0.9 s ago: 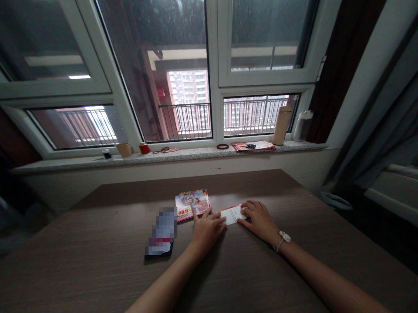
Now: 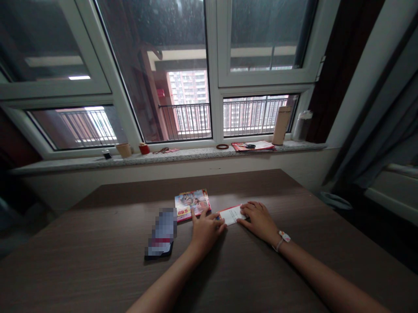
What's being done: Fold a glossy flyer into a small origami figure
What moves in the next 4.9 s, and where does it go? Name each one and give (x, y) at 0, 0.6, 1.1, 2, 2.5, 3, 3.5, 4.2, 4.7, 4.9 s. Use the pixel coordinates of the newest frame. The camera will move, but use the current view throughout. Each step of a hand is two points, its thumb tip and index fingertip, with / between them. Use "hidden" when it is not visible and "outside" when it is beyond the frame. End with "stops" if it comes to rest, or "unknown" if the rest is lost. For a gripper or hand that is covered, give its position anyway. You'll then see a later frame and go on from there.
left hand: (225, 224)/(226, 224) (223, 224)/(223, 222) (223, 225)/(226, 218) (229, 230)/(234, 226) (233, 232)/(234, 223) (229, 227)/(234, 222) (230, 232)/(233, 222) stops
right hand: (239, 220)/(242, 215) (238, 219)/(242, 216) (238, 219)/(242, 216) (239, 217)/(234, 208) (240, 218)/(235, 211) (241, 224)/(238, 218) (241, 226)/(238, 218) (242, 223)/(240, 220) (242, 228)/(242, 219) (243, 228)/(241, 216)

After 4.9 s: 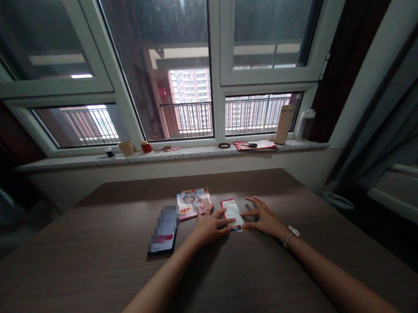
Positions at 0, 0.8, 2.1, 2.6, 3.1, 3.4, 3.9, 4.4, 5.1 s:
right hand: (244, 226)/(243, 215) (243, 219)/(241, 216) (244, 227)/(238, 216) (246, 231)/(240, 215) (242, 224)/(241, 221) (241, 224)/(240, 219) (241, 225)/(239, 215) (241, 226)/(239, 210) (238, 213)/(237, 204)

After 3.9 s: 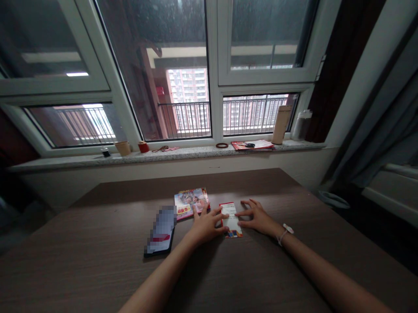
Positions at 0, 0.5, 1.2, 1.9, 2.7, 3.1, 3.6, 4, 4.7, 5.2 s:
right hand: (239, 225)/(237, 215) (239, 226)/(236, 210) (236, 213)/(235, 204) (238, 210)/(235, 202) (236, 210)/(236, 211) (236, 217)/(235, 211) (240, 228)/(236, 211) (243, 236)/(236, 211) (240, 229)/(236, 215) (240, 216)/(236, 212)

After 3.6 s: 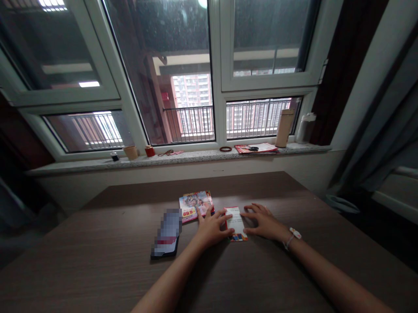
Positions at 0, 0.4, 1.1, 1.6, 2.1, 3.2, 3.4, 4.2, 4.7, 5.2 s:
right hand: (245, 231)/(240, 214) (248, 240)/(240, 215) (245, 232)/(241, 219) (245, 219)/(241, 215) (243, 216)/(240, 208) (242, 219)/(240, 213) (242, 222)/(240, 214) (249, 242)/(242, 214) (246, 228)/(242, 224) (244, 217)/(240, 210)

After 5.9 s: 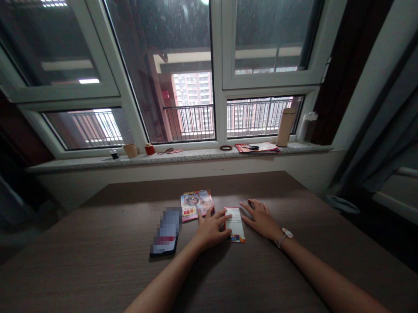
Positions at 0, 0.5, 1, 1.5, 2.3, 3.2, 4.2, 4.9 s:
right hand: (243, 217)/(240, 204) (245, 221)/(237, 216) (245, 221)/(241, 219) (244, 226)/(240, 225) (244, 226)/(240, 228) (244, 219)/(241, 212) (241, 221)/(235, 217) (241, 221)/(236, 218)

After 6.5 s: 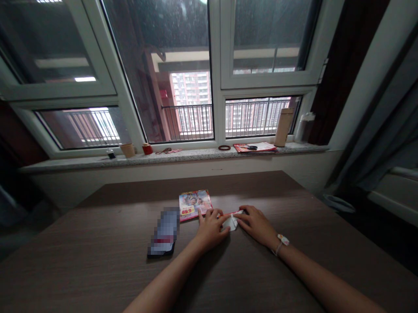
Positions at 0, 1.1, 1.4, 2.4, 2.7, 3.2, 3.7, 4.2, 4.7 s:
right hand: (238, 220)/(234, 216) (238, 221)/(233, 215) (238, 220)/(233, 214) (238, 220)/(232, 214) (238, 221)/(232, 215) (239, 219)/(234, 213) (243, 216)/(240, 214) (247, 212)/(244, 210) (240, 213)/(243, 213)

